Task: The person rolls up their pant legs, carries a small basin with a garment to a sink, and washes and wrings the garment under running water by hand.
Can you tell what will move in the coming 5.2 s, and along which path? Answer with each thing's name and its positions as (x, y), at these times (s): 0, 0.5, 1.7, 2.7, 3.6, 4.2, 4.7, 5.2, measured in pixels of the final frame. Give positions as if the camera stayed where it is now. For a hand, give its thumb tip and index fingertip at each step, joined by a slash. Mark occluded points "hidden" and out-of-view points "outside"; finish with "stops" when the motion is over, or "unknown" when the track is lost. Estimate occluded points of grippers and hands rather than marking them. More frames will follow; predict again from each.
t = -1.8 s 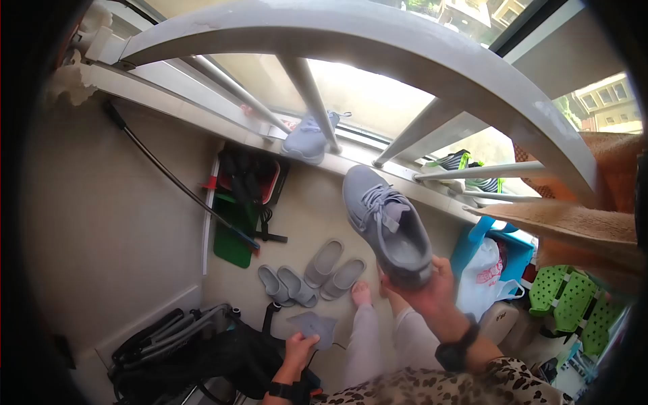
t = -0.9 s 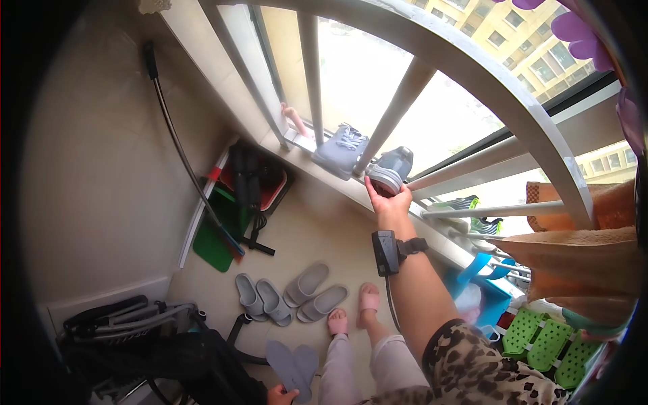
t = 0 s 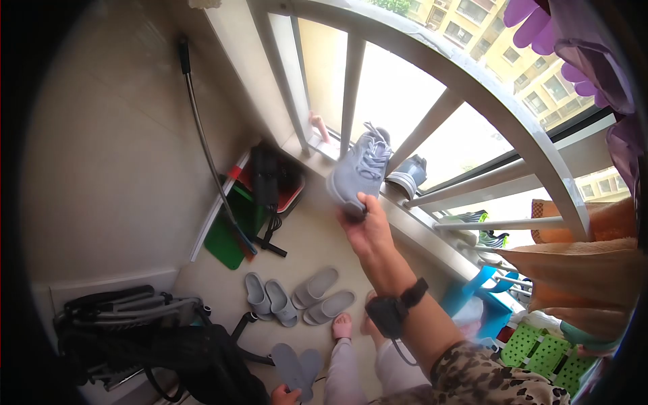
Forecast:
grey lace-up sneaker: (359, 172) (355, 323) (345, 291) (365, 171) (368, 151) stops
grey insole: (289, 369) (272, 336) (305, 300) (307, 349) (308, 349) (320, 323) (401, 350) (434, 394)
grey insole: (310, 368) (289, 334) hidden (330, 341) (329, 345) (351, 324) (434, 329) (493, 376)
left hand: (299, 391)/(293, 387) (269, 358)/(274, 351) (325, 362)/(315, 333) (324, 375)/(316, 366) (326, 375)/(316, 367) (329, 376)/(318, 358) (384, 367)/(382, 352) (426, 394)/(433, 377)
right hand: (361, 194)/(357, 191) (412, 304)/(399, 284) (369, 319)/(349, 304) (374, 166)/(364, 159) (365, 161)/(364, 162) (371, 326)/(362, 331) (423, 355)/(412, 346) (493, 384)/(479, 383)

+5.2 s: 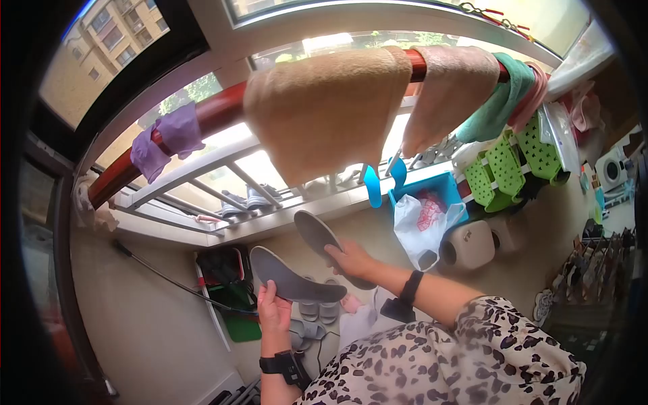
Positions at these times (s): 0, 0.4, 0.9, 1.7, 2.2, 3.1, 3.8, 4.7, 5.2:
grey insole: (291, 280) (347, 261) (421, 245) (441, 247) (464, 258) (485, 275) (405, 191) (377, 191) (374, 186)
grey insole: (326, 244) (380, 278) hidden hidden hidden hidden (415, 200) (397, 186) (395, 180)
pair of blue insoles: (384, 180) (384, 180) (384, 180) (400, 189) (437, 194) (475, 238) stops
left hand: (272, 281)/(272, 272) (333, 258)/(334, 253) (383, 222)/(375, 225) (404, 203)/(401, 198) (442, 202)/(441, 200) (471, 248)/(464, 250) (404, 198)/(398, 193) (372, 184)/(367, 187) (382, 220)/(368, 225)
right hand: (328, 248)/(327, 255) (356, 251)/(355, 258) (421, 247)/(415, 249) (441, 252)/(437, 253) (462, 260)/(458, 262) (483, 276)/(480, 276) (416, 190)/(410, 192) (403, 180)/(401, 179) (429, 227)/(444, 219)

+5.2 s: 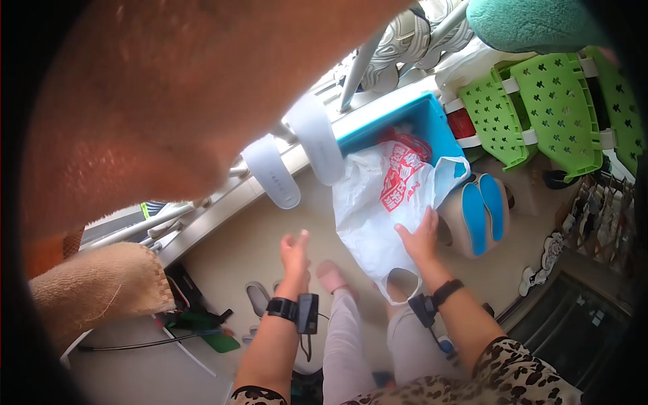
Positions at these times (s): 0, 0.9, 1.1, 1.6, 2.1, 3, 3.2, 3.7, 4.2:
white plastic bag with red print: (390, 208) (395, 163) (394, 164) (392, 167) stops
left hand: (306, 232)/(289, 235) (341, 264)/(338, 257) (321, 288)/(320, 282) (324, 298)/(324, 294) (316, 344)/(313, 340) (334, 348)/(343, 343) (328, 361)/(337, 347) (336, 371)/(338, 367) (332, 335)/(330, 325)
right hand: (401, 226)/(431, 206) (381, 197)/(384, 185) (382, 203)/(385, 193) (398, 184)/(400, 174) (435, 288)/(433, 278) (363, 332)/(353, 326) (359, 338)/(353, 336) (368, 349)/(370, 347) (359, 335)/(354, 321)

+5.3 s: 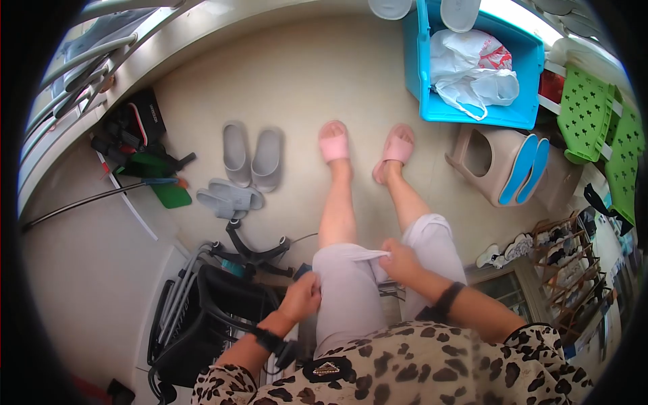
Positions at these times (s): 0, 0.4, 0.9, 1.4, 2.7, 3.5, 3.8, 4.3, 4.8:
left hand: (315, 292)/(314, 287) (383, 268)/(373, 241) (368, 258)/(365, 249) (363, 315)/(373, 289) (352, 266)/(349, 254) (331, 293)/(324, 278) (331, 287)/(330, 277) (341, 313)/(345, 310) (360, 308)/(364, 297)
right hand: (385, 258)/(386, 251) (394, 233)/(390, 225) (378, 268)/(375, 265) (380, 293)/(372, 303) (355, 282)/(352, 261) (363, 276)/(360, 268) (355, 299)/(351, 281) (356, 296)/(350, 293) (379, 306)/(378, 299)

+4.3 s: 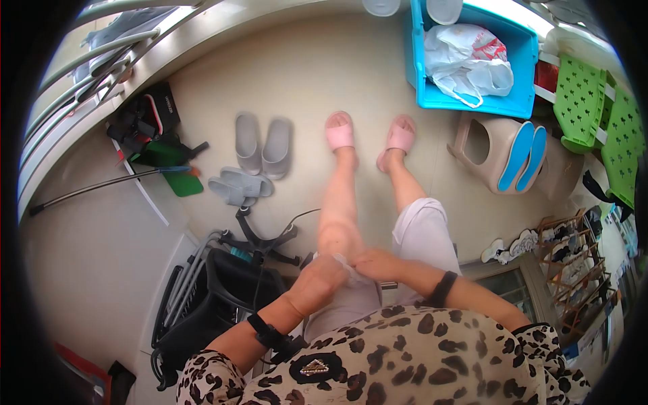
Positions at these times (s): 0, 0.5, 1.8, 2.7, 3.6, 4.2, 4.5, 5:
left hand: (340, 280)/(343, 276) (358, 279)/(363, 268) (393, 230)/(396, 211) (406, 223)/(393, 194) (393, 194)/(388, 181) (402, 228)/(407, 237) (422, 250)/(419, 260) (430, 236)/(426, 227)
right hand: (356, 269)/(351, 267) (377, 278)/(376, 271) (442, 224)/(443, 216) (429, 218)/(429, 211) (404, 212)/(397, 212) (420, 243)/(421, 221) (428, 259)/(428, 245) (445, 229)/(438, 227)

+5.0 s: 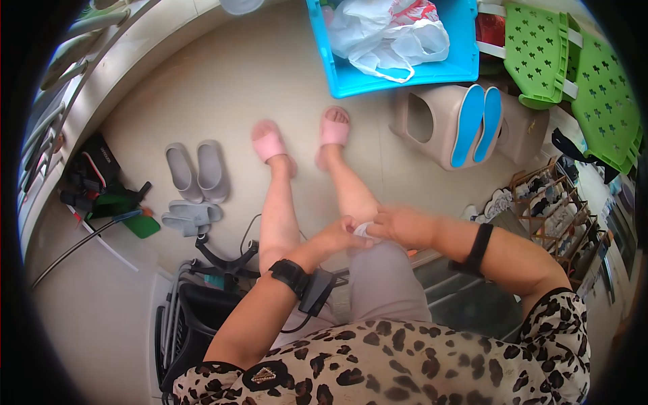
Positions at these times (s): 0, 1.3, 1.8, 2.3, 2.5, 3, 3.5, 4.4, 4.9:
left hand: (371, 245)/(366, 233) (365, 239)/(353, 225) (367, 254)/(369, 234) (363, 250)/(368, 243) (368, 246)/(370, 241) (282, 239)/(278, 223) (263, 313)/(255, 296) (222, 316)/(208, 307) (192, 190)/(181, 190)
right hand: (386, 234)/(377, 234) (371, 241)/(366, 228) (373, 243)/(375, 223) (380, 248)/(375, 242) (381, 239)/(376, 229) (371, 256)/(364, 230) (446, 275)/(446, 258) (472, 287)/(468, 284) (357, 203)/(363, 201)

